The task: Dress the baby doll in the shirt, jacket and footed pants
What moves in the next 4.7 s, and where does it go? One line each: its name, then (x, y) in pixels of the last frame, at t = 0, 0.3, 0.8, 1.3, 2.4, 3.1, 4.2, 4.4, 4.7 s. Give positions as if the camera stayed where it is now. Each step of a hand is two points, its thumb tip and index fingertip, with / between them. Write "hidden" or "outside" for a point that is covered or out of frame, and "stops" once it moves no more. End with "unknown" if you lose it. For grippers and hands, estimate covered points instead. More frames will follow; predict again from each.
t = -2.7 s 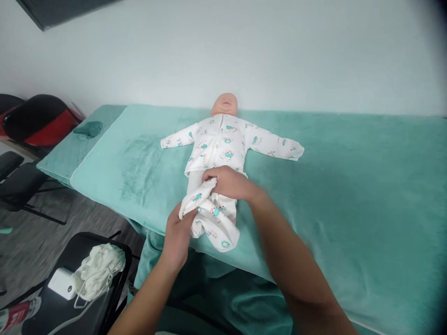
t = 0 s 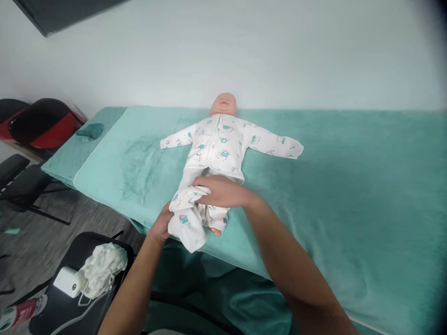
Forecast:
white printed baby pants: (196, 216) (194, 219) (196, 216) (194, 217) (205, 191) (209, 200) (207, 194) (206, 196) (204, 201)
left hand: (186, 214)/(187, 200) (187, 211)/(187, 200) (188, 209)/(189, 202) (183, 211)/(183, 202) (183, 175)/(181, 167) (205, 171)/(208, 157) (188, 174)/(189, 172) (187, 177)/(187, 178) (187, 179)/(190, 180)
right hand: (197, 199)/(195, 194) (194, 215)/(191, 200) (193, 206)/(190, 200) unknown

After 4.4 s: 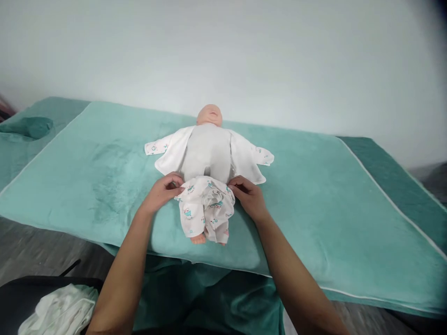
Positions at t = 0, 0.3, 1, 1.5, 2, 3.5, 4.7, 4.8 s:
white printed baby pants: (206, 207) (204, 212) (206, 205) (205, 189) (204, 193) (211, 190) (209, 186) (209, 186)
left hand: (185, 187)/(183, 188) (184, 189)/(187, 190) (187, 179)/(184, 181) (187, 148)/(182, 149) (186, 160)/(185, 158) (195, 157)/(189, 154) (192, 141)/(189, 144) (192, 137)/(188, 139)
right hand: (228, 186)/(228, 188) (225, 201)/(228, 198) (231, 184)/(230, 179) (232, 148)/(232, 154) (223, 174)/(228, 171) (235, 153)/(238, 156) (224, 140)/(226, 142) (222, 138)/(224, 142)

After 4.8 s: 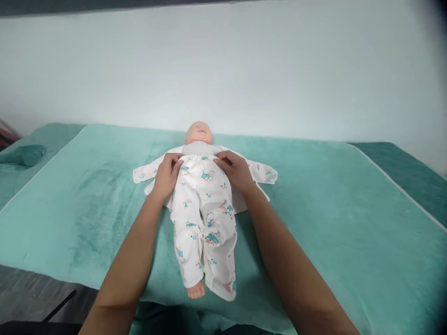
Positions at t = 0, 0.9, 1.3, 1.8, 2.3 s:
left hand: (181, 161)/(178, 163) (176, 172)/(179, 168) (183, 192)/(186, 178) (184, 191)/(188, 177) (184, 191)/(187, 183)
right hand: (214, 160)/(217, 163) (223, 168)/(222, 169) (223, 180)/(220, 181) (220, 178)/(217, 179) (220, 182)/(214, 179)

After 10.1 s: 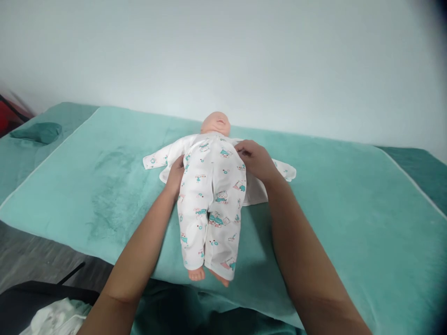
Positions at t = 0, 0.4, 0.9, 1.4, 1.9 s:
left hand: (194, 165)/(196, 157) (198, 161)/(198, 157) (191, 155)/(189, 159) (188, 149)/(184, 152) (186, 154)/(186, 154)
right hand: (235, 155)/(232, 156) (236, 144)/(240, 147) (230, 140)/(231, 145) (234, 145)/(233, 144) (239, 154)/(230, 151)

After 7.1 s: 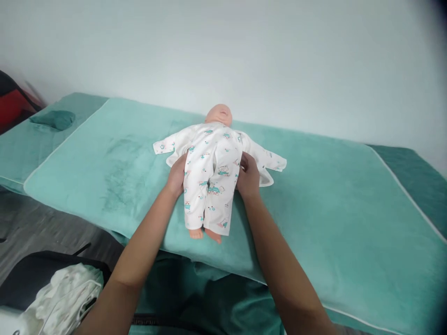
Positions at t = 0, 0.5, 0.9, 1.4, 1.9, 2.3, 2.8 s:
left hand: (191, 156)/(195, 152) (193, 240)/(191, 217) (192, 235)/(193, 224) (180, 235)/(183, 230) (211, 240)/(217, 226) (214, 239)/(218, 230) (215, 238)/(222, 226)
right hand: (235, 163)/(238, 152) (204, 237)/(199, 226) (199, 224)/(198, 224) (207, 250)/(204, 241) (220, 233)/(218, 230) (225, 239)/(223, 239) (227, 245)/(225, 243)

